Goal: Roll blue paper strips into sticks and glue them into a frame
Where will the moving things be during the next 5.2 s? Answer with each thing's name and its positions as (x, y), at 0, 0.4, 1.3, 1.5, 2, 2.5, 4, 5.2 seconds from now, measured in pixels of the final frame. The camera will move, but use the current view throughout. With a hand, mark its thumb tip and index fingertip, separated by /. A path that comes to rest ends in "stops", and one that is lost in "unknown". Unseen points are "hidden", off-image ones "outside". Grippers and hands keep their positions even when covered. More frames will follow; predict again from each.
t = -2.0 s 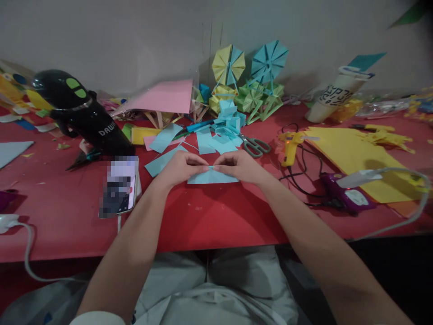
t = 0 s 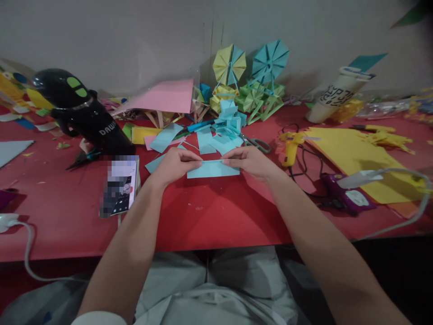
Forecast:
light blue paper strip: (213, 169) (214, 167) (214, 166) (213, 167) (214, 171) (213, 183) stops
left hand: (205, 165)/(204, 163) (206, 164)/(205, 161) (211, 160)/(210, 159) (214, 161)/(211, 159) (215, 164)/(212, 163) (210, 175)/(210, 176) (202, 181)/(204, 184) (212, 197)/(212, 177)
right hand: (220, 164)/(221, 160) (223, 162)/(222, 157) (218, 161)/(218, 159) (216, 162)/(216, 160) (214, 164)/(214, 165) (215, 174)/(215, 176) (219, 180)/(218, 182) (219, 193)/(214, 177)

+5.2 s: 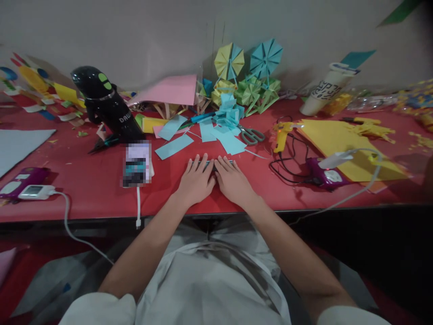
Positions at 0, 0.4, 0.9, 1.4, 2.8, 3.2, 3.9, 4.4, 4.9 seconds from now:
left hand: (212, 176)/(212, 161) (214, 178)/(213, 160) (213, 177)/(213, 160) (204, 165)/(211, 166) (203, 162)/(210, 163) (205, 163)/(209, 165) (208, 165)/(210, 167) (212, 175)/(212, 162) (215, 180)/(212, 164)
right hand: (218, 174)/(214, 161) (218, 176)/(217, 161) (227, 168)/(219, 163) (227, 159)/(219, 160) (224, 161)/(220, 163) (223, 159)/(219, 162) (222, 165)/(217, 166) (224, 170)/(215, 161) (220, 171)/(215, 163)

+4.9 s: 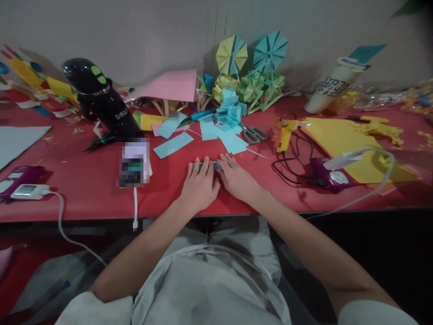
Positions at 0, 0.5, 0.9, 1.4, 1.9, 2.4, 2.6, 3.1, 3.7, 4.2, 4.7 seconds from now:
left hand: (215, 180)/(212, 163) (215, 181)/(212, 164) (214, 183)/(209, 164) (200, 174)/(207, 167) (200, 161)/(207, 163) (200, 165)/(207, 163) (199, 165)/(207, 163) (201, 165)/(206, 165) (202, 165)/(206, 164) (203, 170)/(206, 169) (213, 183)/(208, 166)
right hand: (220, 171)/(215, 162) (218, 173)/(215, 160) (218, 175)/(215, 162) (230, 169)/(218, 165) (227, 160)/(220, 163) (227, 162)/(220, 164) (226, 163)/(220, 164) (227, 163)/(221, 165) (223, 162)/(218, 166) (221, 165)/(218, 167) (221, 175)/(216, 167)

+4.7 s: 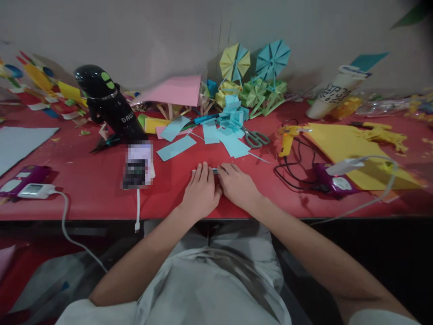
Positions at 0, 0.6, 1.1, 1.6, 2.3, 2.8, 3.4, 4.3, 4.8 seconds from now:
yellow hot glue gun: (289, 135) (289, 135) (289, 135) (289, 135) (289, 135) (289, 135) (289, 135) (289, 133) (298, 126)
left hand: (215, 186)/(210, 169) (213, 189)/(213, 170) (213, 190)/(213, 171) (213, 192)/(213, 174) (202, 179)/(210, 176) (215, 170)/(218, 172) stops
right hand: (223, 178)/(218, 170) (220, 182)/(218, 169) (221, 188)/(217, 174) (222, 188)/(218, 175) (221, 188)/(218, 173) (220, 188)/(218, 172) (220, 188)/(218, 173) (281, 140)/(287, 144) (287, 139)/(291, 141)

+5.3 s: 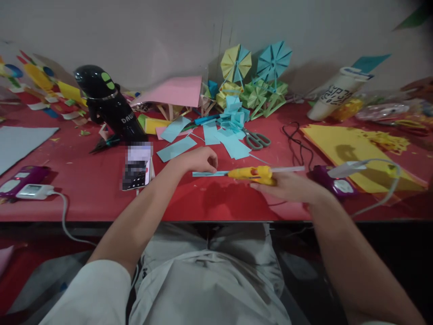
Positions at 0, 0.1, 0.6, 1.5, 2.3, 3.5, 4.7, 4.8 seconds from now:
yellow hot glue gun: (256, 174) (242, 180) (213, 187) (209, 187) (212, 188) (217, 190) (235, 184) (236, 184)
right hand: (253, 183)/(255, 185) (240, 186)/(237, 187) (219, 193)/(218, 187) (220, 188)/(218, 187) (225, 189)/(222, 188) (233, 190)/(230, 189) (242, 190)/(243, 187) (242, 190)/(243, 188)

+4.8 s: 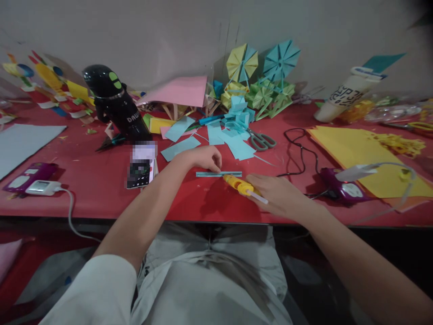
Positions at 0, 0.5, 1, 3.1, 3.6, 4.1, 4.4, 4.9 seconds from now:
yellow hot glue gun: (240, 185) (249, 181) (258, 173) hidden hidden (295, 138) stops
right hand: (247, 191)/(247, 189) (244, 188)/(245, 188) (253, 180)/(252, 177) unknown

